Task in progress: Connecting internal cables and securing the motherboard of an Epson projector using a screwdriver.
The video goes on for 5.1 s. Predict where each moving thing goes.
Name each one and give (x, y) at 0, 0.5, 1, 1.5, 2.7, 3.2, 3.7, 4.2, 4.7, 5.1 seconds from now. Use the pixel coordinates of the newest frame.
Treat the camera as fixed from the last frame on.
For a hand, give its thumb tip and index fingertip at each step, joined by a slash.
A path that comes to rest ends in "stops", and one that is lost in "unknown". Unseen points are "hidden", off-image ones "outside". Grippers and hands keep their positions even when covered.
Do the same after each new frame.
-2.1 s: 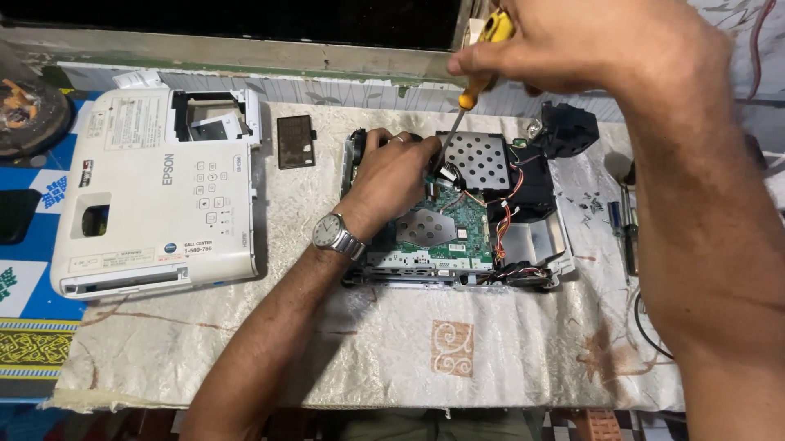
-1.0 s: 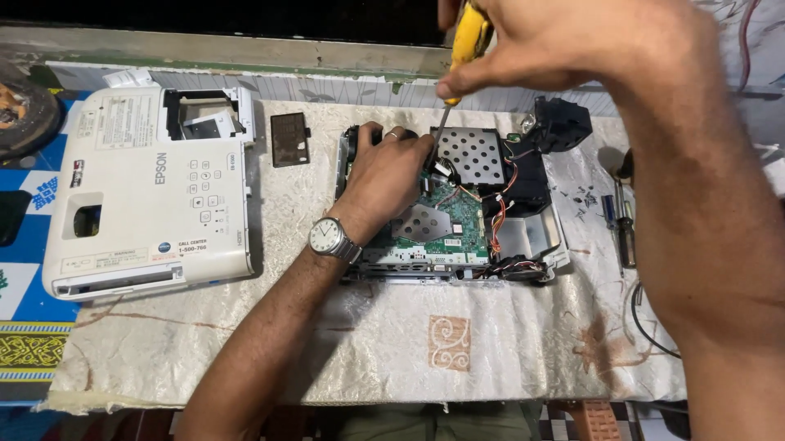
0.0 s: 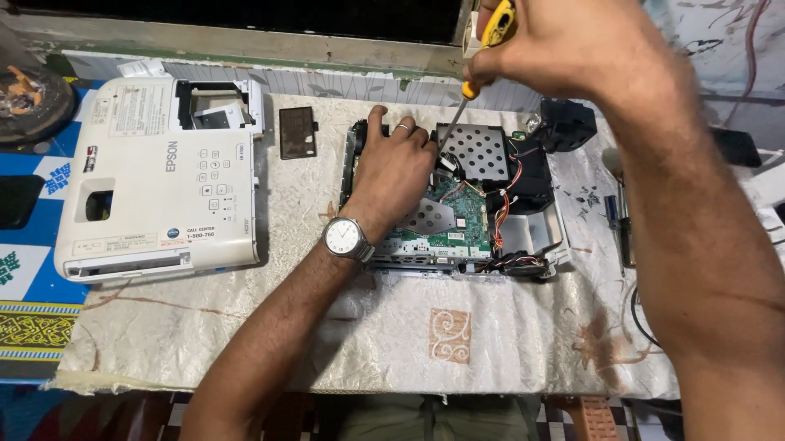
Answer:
yellow-handled screwdriver: (475, 81) (572, 77) (596, 165) (573, 186) hidden hidden hidden hidden hidden hidden
left hand: (419, 173)/(430, 154) (410, 173)/(422, 159) (391, 173)/(410, 169) (395, 171)/(411, 173) (432, 200)/(442, 166) (417, 214)/(442, 198) (418, 213)/(452, 185) (419, 215)/(449, 208) (430, 204)/(445, 174) (395, 171)/(398, 113)
right hand: (463, 77)/(502, 55) (578, 77)/(596, 56) (601, 187)/(596, 175) (578, 210)/(572, 198) (462, 217)/(478, 153) (477, 209)/(475, 172) (486, 220)/(467, 217) (478, 216)/(466, 219) (470, 226)/(467, 185) (470, 232)/(467, 179)

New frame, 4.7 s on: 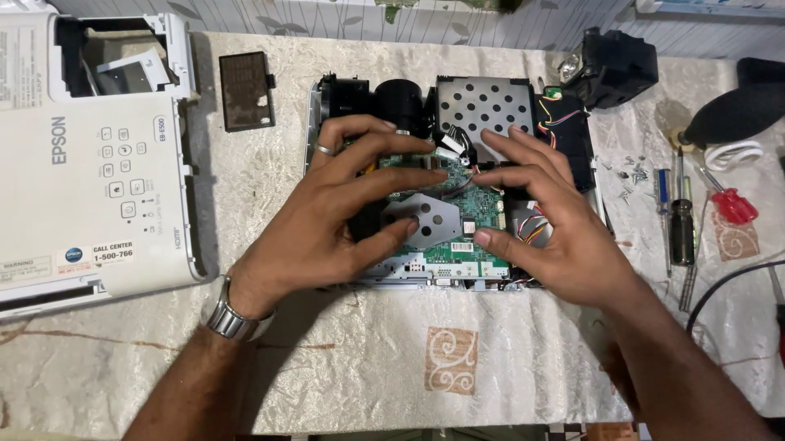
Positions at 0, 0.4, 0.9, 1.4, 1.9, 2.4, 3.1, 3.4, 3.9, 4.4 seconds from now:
left hand: (418, 222)/(440, 177) (362, 181)/(362, 84) (374, 262)/(333, 81) (365, 235)/(328, 79) (347, 193)/(331, 80) (370, 202)/(336, 80) (341, 163)/(334, 85) (342, 164)/(330, 89) (346, 166)/(328, 87) (335, 171)/(325, 82)
right hand: (476, 243)/(474, 182) (476, 252)/(473, 173) (465, 248)/(479, 150) (471, 247)/(481, 152) (471, 247)/(479, 157) stops

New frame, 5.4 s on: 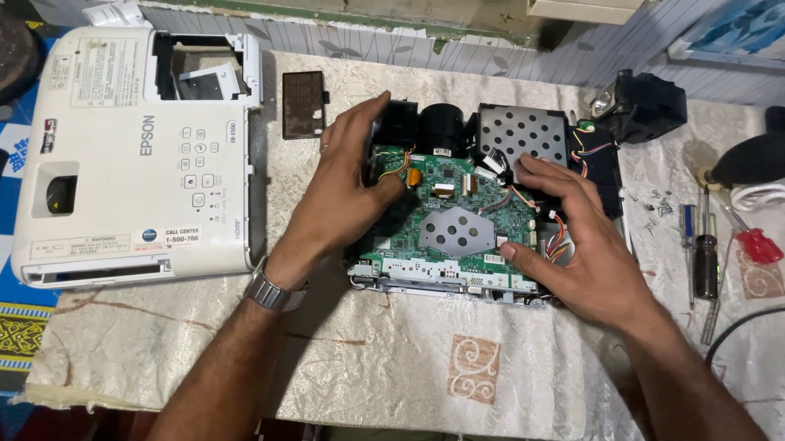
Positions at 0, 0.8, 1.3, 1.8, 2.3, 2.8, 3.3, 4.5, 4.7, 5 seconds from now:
left hand: (399, 182)/(388, 93) (425, 201)/(451, 185) (425, 201)/(455, 180) (425, 206)/(461, 175) (454, 253)/(470, 255) (463, 252)/(477, 248) (448, 251)/(473, 234) stops
right hand: (506, 252)/(520, 179) (571, 214)/(535, 183) (577, 210)/(536, 184) (592, 198)/(530, 205) (584, 203)/(523, 242) (572, 219)/(520, 214) (565, 223)/(515, 216) (580, 215)/(517, 206) stops

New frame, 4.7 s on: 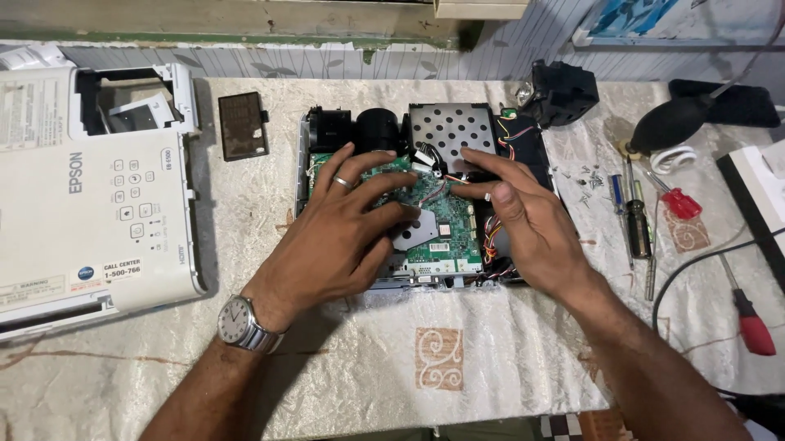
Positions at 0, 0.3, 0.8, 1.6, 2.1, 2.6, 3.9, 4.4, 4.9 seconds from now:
left hand: (389, 238)/(414, 221) (391, 237)/(416, 223) (386, 240)/(416, 225) (285, 155)/(311, 131) (313, 156)/(308, 137) (318, 169)/(314, 143) (317, 241)/(315, 221) (314, 242)/(307, 219) (319, 246)/(312, 218)
right hand: (500, 188)/(452, 190) (500, 189)/(452, 193) (502, 192)/(452, 193) (497, 189)/(452, 198) (492, 188)/(451, 196) (482, 183)/(449, 197) (483, 193)/(448, 194) stops

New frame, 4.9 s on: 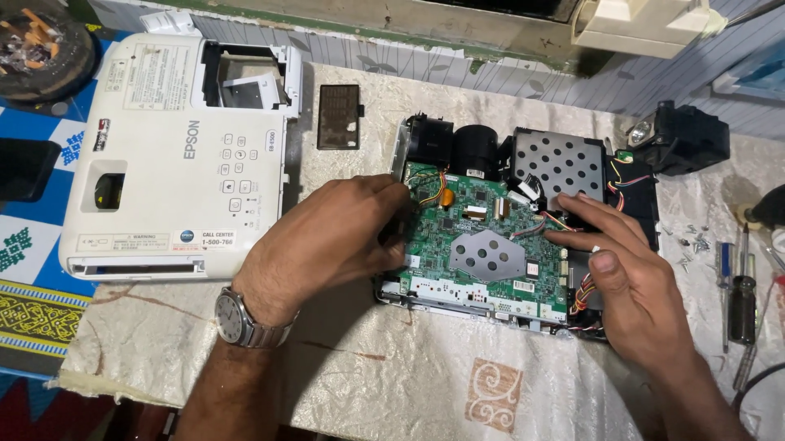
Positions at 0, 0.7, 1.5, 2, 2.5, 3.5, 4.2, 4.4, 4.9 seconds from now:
left hand: (397, 258)/(397, 230) (394, 231)/(398, 222) (402, 227)/(387, 238) (402, 202)/(387, 206) (403, 177)/(399, 171) (440, 187)/(445, 169) (436, 185)/(439, 183) stops
right hand: (600, 256)/(547, 237) (599, 255)/(547, 236) (599, 255)/(548, 237) (598, 255)/(548, 237) (599, 256)/(549, 237) (622, 211)/(606, 217) (528, 195)/(524, 181) (521, 195)/(513, 180) (530, 192)/(516, 188)

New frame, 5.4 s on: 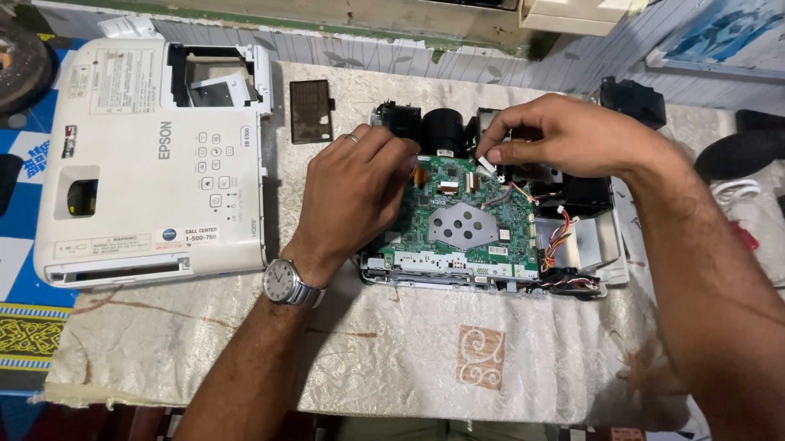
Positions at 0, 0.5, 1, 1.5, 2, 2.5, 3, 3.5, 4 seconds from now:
left hand: (408, 165)/(412, 155) (410, 163)/(411, 162) (413, 163)/(413, 162) (412, 163)/(413, 163) (414, 165)/(415, 164) (415, 165)/(417, 165) (417, 171)/(421, 159) (419, 166)/(422, 156) (436, 181)/(444, 169)
right hand: (493, 159)/(479, 157) (492, 158)/(494, 170) (495, 159)/(493, 166) (492, 160)/(488, 168) (490, 162)/(489, 170) (491, 169)/(490, 163) (488, 165)/(482, 164) (485, 171)/(480, 164) (537, 190)/(535, 186)

